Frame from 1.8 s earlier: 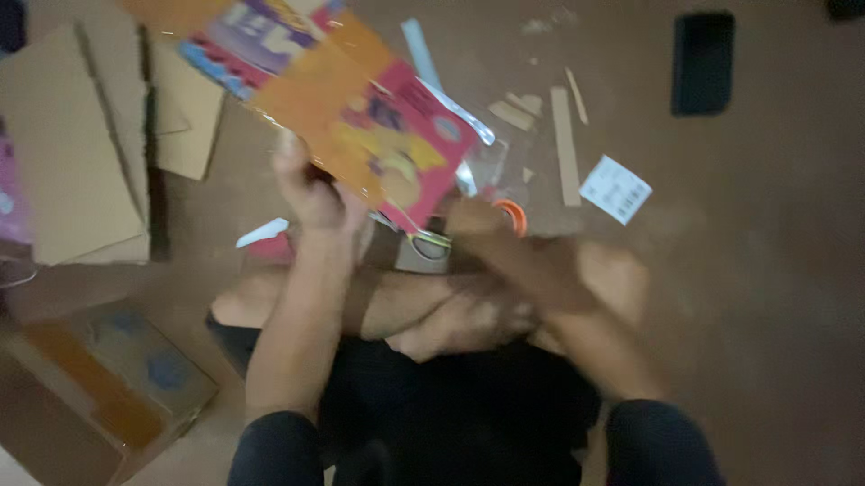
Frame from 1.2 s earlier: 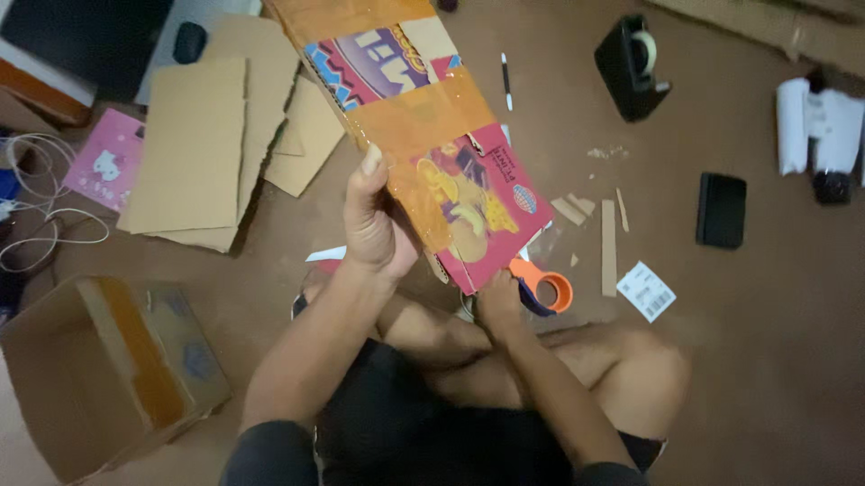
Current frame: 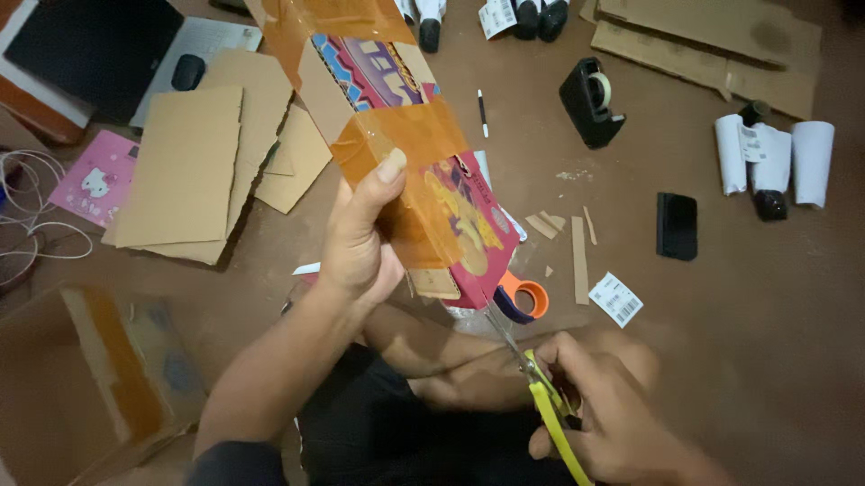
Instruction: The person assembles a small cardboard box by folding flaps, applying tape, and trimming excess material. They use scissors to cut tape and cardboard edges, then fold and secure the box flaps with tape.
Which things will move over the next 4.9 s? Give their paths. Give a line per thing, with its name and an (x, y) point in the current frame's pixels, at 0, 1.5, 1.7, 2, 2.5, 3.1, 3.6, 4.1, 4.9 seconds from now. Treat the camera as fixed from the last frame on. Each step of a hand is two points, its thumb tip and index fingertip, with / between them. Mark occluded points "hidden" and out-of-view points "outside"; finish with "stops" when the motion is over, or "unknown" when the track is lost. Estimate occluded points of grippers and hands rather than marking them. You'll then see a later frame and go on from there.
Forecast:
pink and orange taped cardboard box: (392, 149) (392, 163) (397, 162) (449, 203) (470, 187) (472, 183) (483, 193) (497, 234) (494, 341)
yellow-handled scissors: (534, 375) (546, 401) (679, 313) (663, 354) (655, 334) stops
left hand: (393, 165)/(401, 118) (400, 200)/(397, 150) (359, 164)/(400, 141) (399, 194)/(447, 178) (412, 189)/(464, 173) (414, 197)/(465, 180) (425, 200)/(470, 182) (444, 213)/(490, 204) (449, 456)/(452, 289)
right hand: (524, 452)/(536, 378) (553, 459)/(546, 403) (657, 324)/(663, 328) (644, 334)/(665, 357) (693, 325)/(718, 288) (590, 358)/(622, 277) (574, 369)/(623, 264) (629, 377)/(704, 245) (445, 402)/(493, 296)

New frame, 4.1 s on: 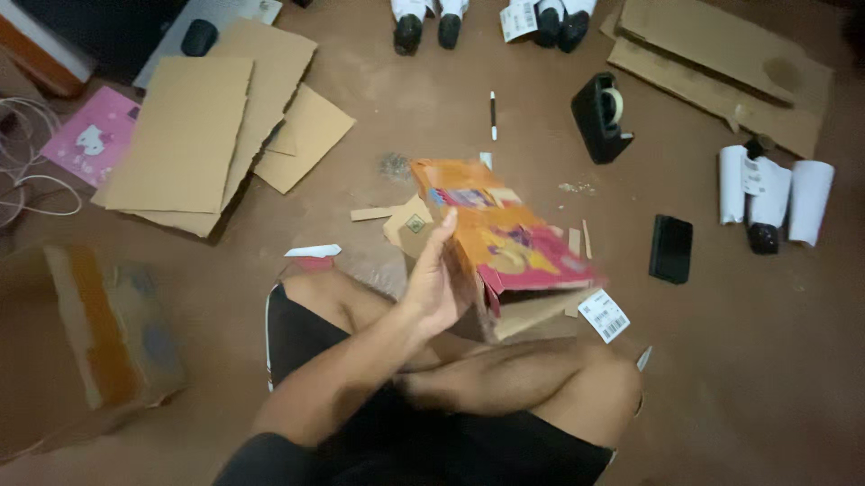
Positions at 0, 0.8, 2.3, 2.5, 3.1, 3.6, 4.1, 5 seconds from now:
pink and orange taped cardboard box: (497, 243) (484, 349) (497, 376) (503, 377) (501, 370) (492, 359) (486, 356) (477, 356)
left hand: (448, 217)/(493, 212) (429, 458)/(449, 294) (516, 454)/(473, 343) (524, 440)/(480, 349) (523, 429)/(490, 332) (480, 446)/(477, 310) (489, 330)/(478, 287) (472, 315)/(477, 308)
right hand: (616, 401)/(700, 279) (429, 404)/(487, 304) (512, 376)/(526, 328) (522, 345)/(528, 324) (515, 347)/(519, 337) (527, 345)/(543, 321) (514, 344)/(514, 317) (517, 347)/(510, 304)

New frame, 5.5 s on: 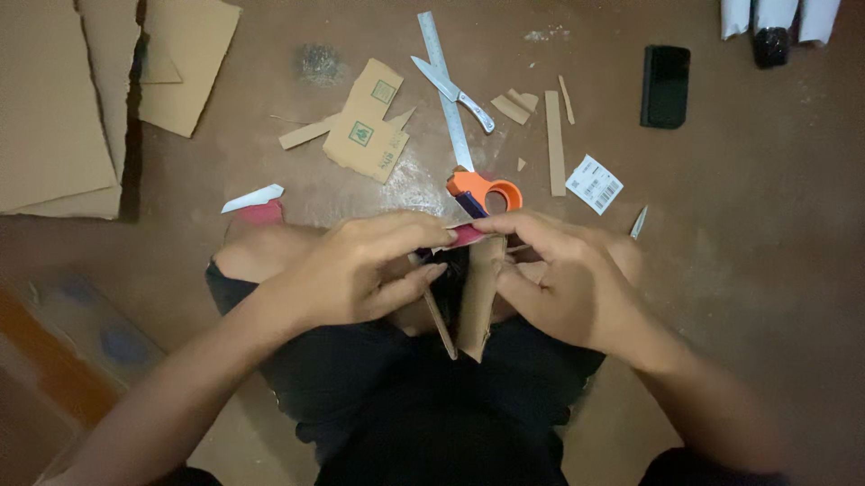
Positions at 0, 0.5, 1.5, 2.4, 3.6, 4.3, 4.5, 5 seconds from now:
pink and orange taped cardboard box: (459, 283) (465, 282) (471, 302) (473, 312) (467, 329) (484, 338) (480, 337) (476, 336)
yellow-handled scissors: (638, 225) (638, 225) (638, 225) (638, 225) (638, 225) (638, 243) (637, 250) (657, 380)
left hand: (435, 275)/(449, 240) (452, 265)/(468, 240) (427, 333)/(454, 266) (461, 286)/(501, 271) (453, 297)/(477, 283) (464, 313)/(476, 280) (456, 307)/(472, 273) (448, 309)/(467, 279)
right hand: (500, 264)/(489, 224) (499, 262)/(484, 229) (515, 284)/(494, 251) (511, 293)/(482, 255) (650, 237)/(656, 227) (614, 228)/(614, 239) (618, 236)/(621, 247) (643, 426)/(616, 384)

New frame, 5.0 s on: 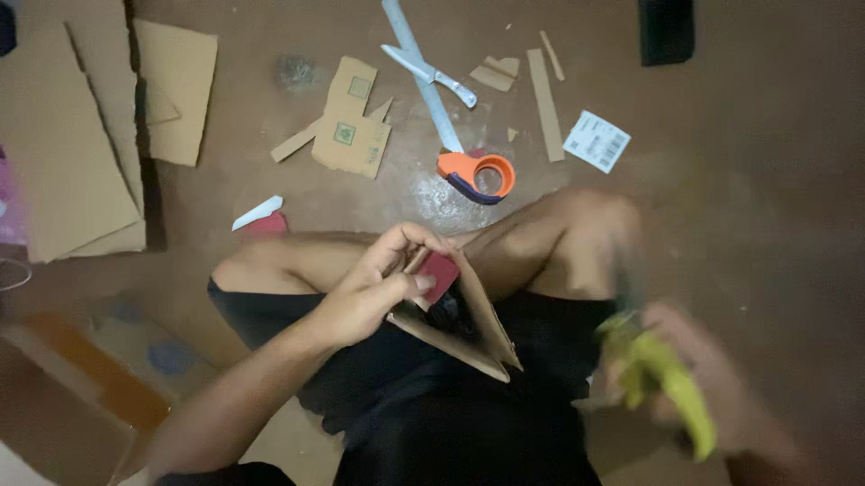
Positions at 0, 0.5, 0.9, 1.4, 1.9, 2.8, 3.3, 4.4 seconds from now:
pink and orange taped cardboard box: (453, 311) (465, 295) (476, 309) (477, 308) (465, 324) (458, 352) (429, 306) (366, 328)
yellow-handled scissors: (632, 337) (519, 373) (512, 373) (510, 355) (735, 200) (619, 174) stops
left hand: (421, 286)/(437, 253) (440, 269)/(451, 235) (461, 278)/(464, 254) (461, 280)/(459, 245) (441, 289)/(445, 250) (409, 399)/(468, 274) (429, 321)/(424, 261) (350, 290)/(351, 261)
right hand: (649, 391)/(622, 348) (519, 400)/(529, 400) (497, 385)/(537, 414) (506, 383)/(533, 393) (702, 228)/(703, 224) (674, 140)/(680, 136) (435, 327)/(417, 262) (425, 406)/(408, 396)

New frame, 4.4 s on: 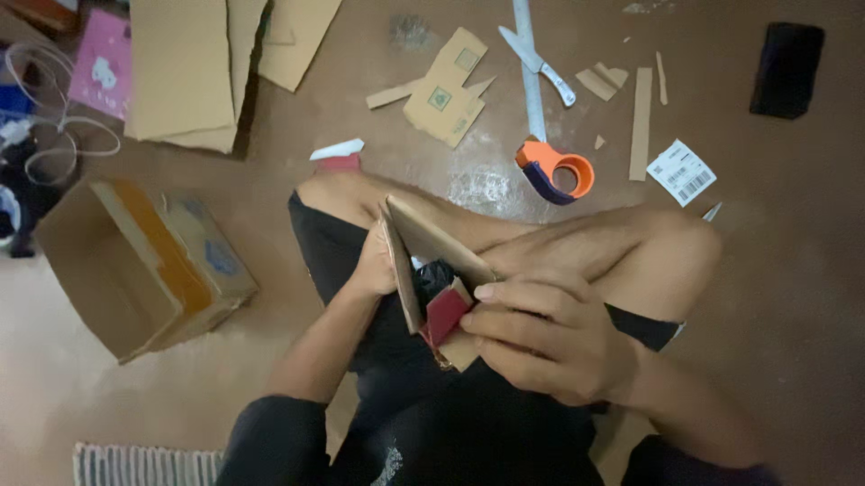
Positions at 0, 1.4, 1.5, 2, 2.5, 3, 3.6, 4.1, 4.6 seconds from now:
pink and orange taped cardboard box: (435, 283) (474, 304) (474, 301) (471, 296) (474, 304) (475, 300) (468, 298) (468, 302) (465, 274)
left hand: (418, 249)/(423, 223) (468, 280)/(469, 269) (465, 279)/(468, 268) (458, 270)/(477, 263) (470, 281)/(483, 268) (459, 277)/(468, 270) (448, 284)/(457, 276) (458, 289)/(465, 281) (441, 306)/(453, 210)
right hand: (493, 361)/(484, 346) (506, 375)/(499, 363) (495, 374)/(492, 364) (509, 370)/(490, 357) (515, 353)/(508, 325) (503, 379)/(479, 342) (490, 384)/(468, 331) (498, 384)/(472, 334) (503, 310)/(480, 283)

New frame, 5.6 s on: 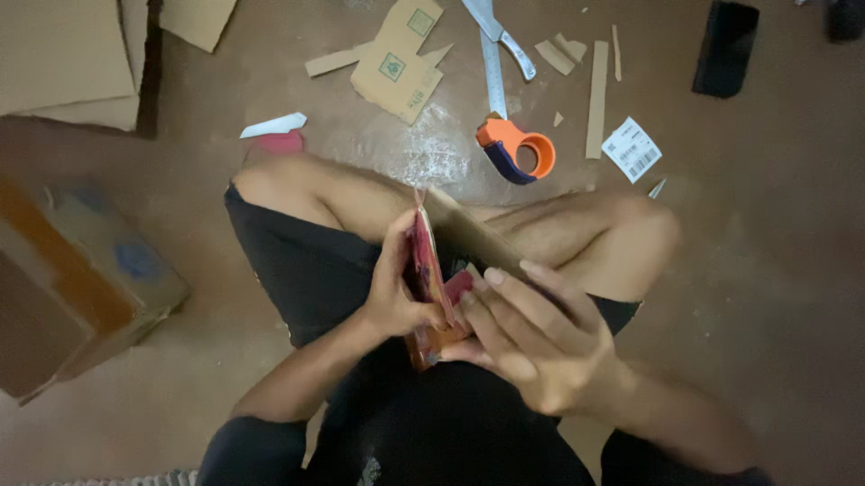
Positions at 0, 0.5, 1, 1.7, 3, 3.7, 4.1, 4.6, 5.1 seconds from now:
pink and orange taped cardboard box: (449, 277) (439, 263) (425, 268) (458, 251) (481, 277) (472, 268) (475, 274) (478, 272) (482, 271)
left hand: (447, 330)/(421, 211) (468, 362)/(396, 215) (427, 346)/(392, 228) (443, 256)/(458, 248) (458, 278)/(468, 267) (454, 256)/(459, 242) (454, 264)/(464, 249) (461, 257)/(467, 240) (461, 256)/(470, 240)
right hand: (451, 352)/(469, 306) (457, 351)/(453, 299) (467, 350)/(442, 321) (468, 313)/(464, 277) (533, 273)/(529, 257) (521, 269)/(511, 251) (530, 271)/(543, 233) (522, 260)/(519, 235) (510, 250)/(505, 233)

